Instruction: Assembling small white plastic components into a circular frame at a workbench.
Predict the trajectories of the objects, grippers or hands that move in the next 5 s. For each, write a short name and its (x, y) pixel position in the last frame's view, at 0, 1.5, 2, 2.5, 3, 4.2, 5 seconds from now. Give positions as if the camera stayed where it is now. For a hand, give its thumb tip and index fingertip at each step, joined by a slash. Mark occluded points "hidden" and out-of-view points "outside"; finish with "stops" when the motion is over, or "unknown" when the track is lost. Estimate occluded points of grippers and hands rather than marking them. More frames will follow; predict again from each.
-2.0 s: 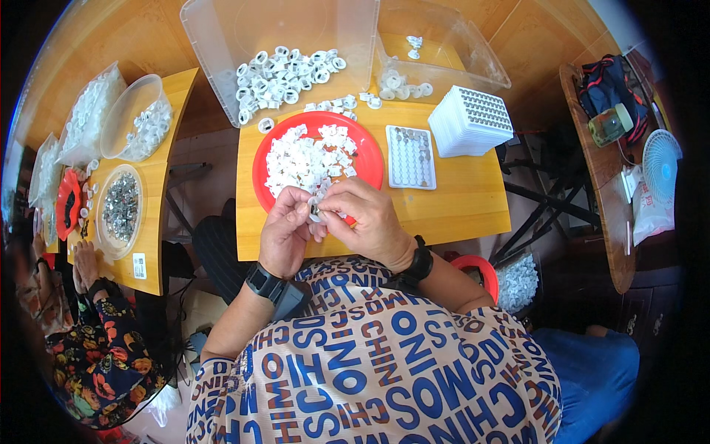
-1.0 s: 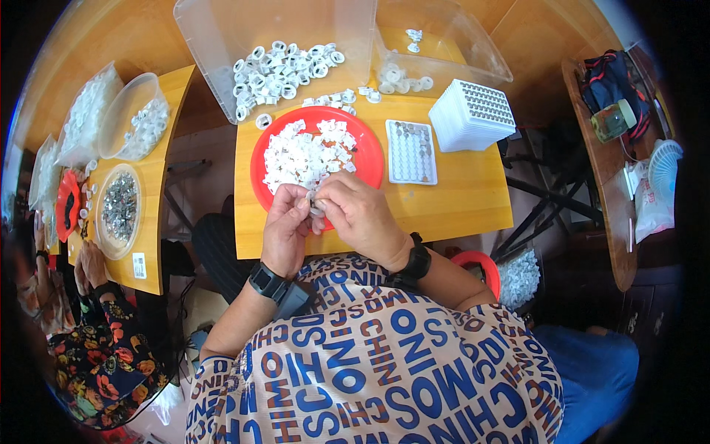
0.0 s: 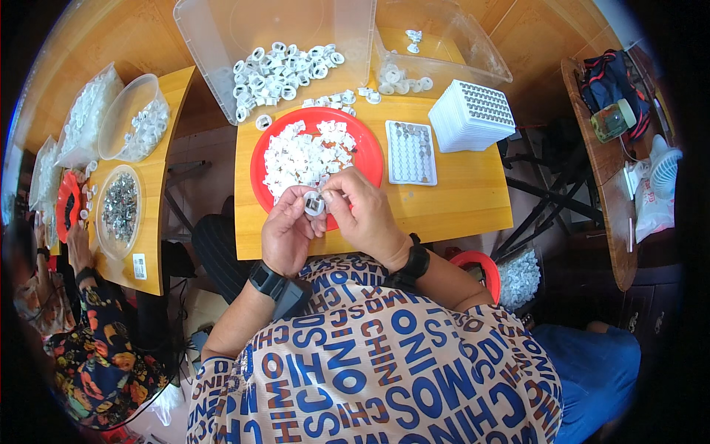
white circular plastic frame: (314, 204) (291, 193) (297, 205) (310, 197) (316, 198) (316, 207) (314, 205)
left hand: (297, 195)/(312, 194) (268, 183)/(288, 180) (274, 194)/(300, 191) (291, 187)/(308, 184) (302, 191)/(315, 189) (307, 198)/(313, 200) (298, 195)/(310, 199)
right hand: (330, 195)/(332, 190) (339, 179)/(328, 182) (333, 194)/(324, 192) (337, 184)/(330, 181) (327, 198)/(328, 198) stops

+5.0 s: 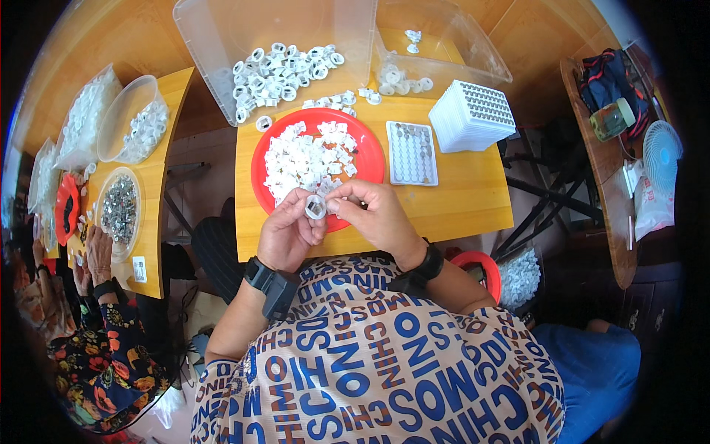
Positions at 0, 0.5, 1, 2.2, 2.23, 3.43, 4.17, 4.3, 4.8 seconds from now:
right hand: (332, 203)/(330, 201) (331, 214)/(326, 207) (330, 212)/(332, 210) (331, 217)/(334, 220) (331, 219)/(333, 222) (326, 218)/(327, 213) stops

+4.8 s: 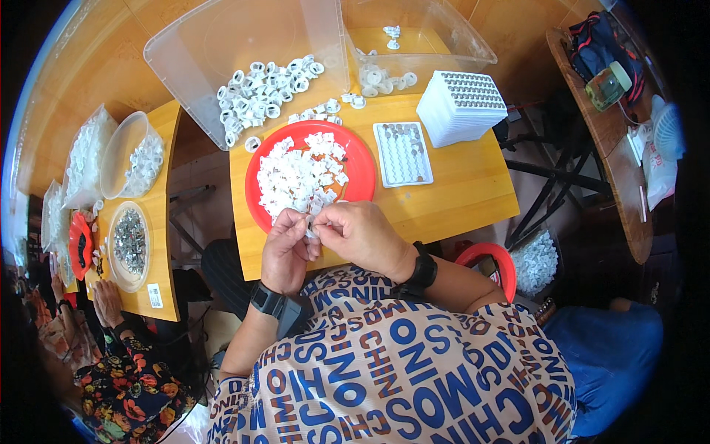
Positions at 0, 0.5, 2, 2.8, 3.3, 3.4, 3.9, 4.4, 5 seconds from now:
white circular plastic frame: (311, 229) (307, 227) (288, 214) (291, 212) (292, 214) (292, 214) (295, 214) (293, 226) (295, 223)
small silver button cell: hidden hidden hidden hidden (328, 189) (328, 189) (317, 197) (305, 208) (309, 209)
left hand: (299, 219)/(302, 222) (292, 220)/(300, 221) (268, 207)/(280, 205) (272, 207)/(284, 203) (275, 207)/(287, 205) (275, 207)/(287, 205) (277, 208)/(289, 204) (274, 216)/(291, 213) (277, 218)/(293, 213)
right hand: (320, 226)/(321, 225) (321, 224)/(325, 226) (325, 198)/(315, 197) (326, 191)/(317, 185) (327, 191)/(318, 184) (327, 189)/(317, 184) (324, 195)/(315, 194) (312, 206)/(305, 205) (314, 211)/(308, 210)

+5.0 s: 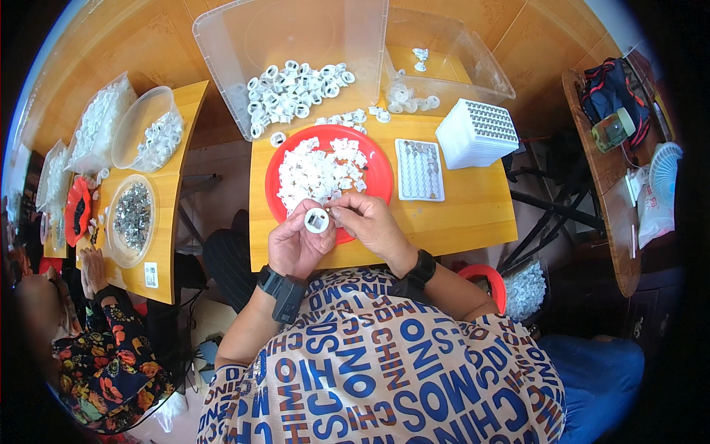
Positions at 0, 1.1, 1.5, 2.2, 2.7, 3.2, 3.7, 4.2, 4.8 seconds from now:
white circular plastic frame: (316, 220) (326, 219) (327, 224) (330, 227) (328, 222) (327, 220) (322, 218) stops
left hand: (299, 212)/(315, 210) (311, 212)/(322, 211) (313, 215)/(322, 215) (317, 217)/(325, 217) (315, 213)/(321, 213) (314, 212)/(322, 212) (308, 211)/(318, 209) (303, 212)/(310, 208) (302, 210)/(313, 206)
right hand: (333, 211)/(326, 210) (338, 219)/(343, 217) (335, 225)/(344, 227) (333, 224)/(340, 223) (332, 221)/(338, 220) (331, 219)/(334, 220) (339, 226)/(330, 217) (335, 232)/(327, 215) (356, 199)/(346, 192)

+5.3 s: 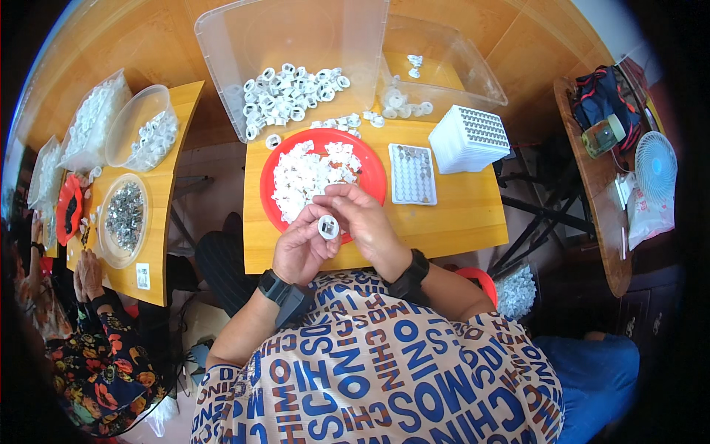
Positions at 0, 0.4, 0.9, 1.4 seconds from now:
right hand: (336, 197)/(326, 193) (329, 212)/(316, 208) (331, 216)/(321, 216) (340, 212)/(334, 208)

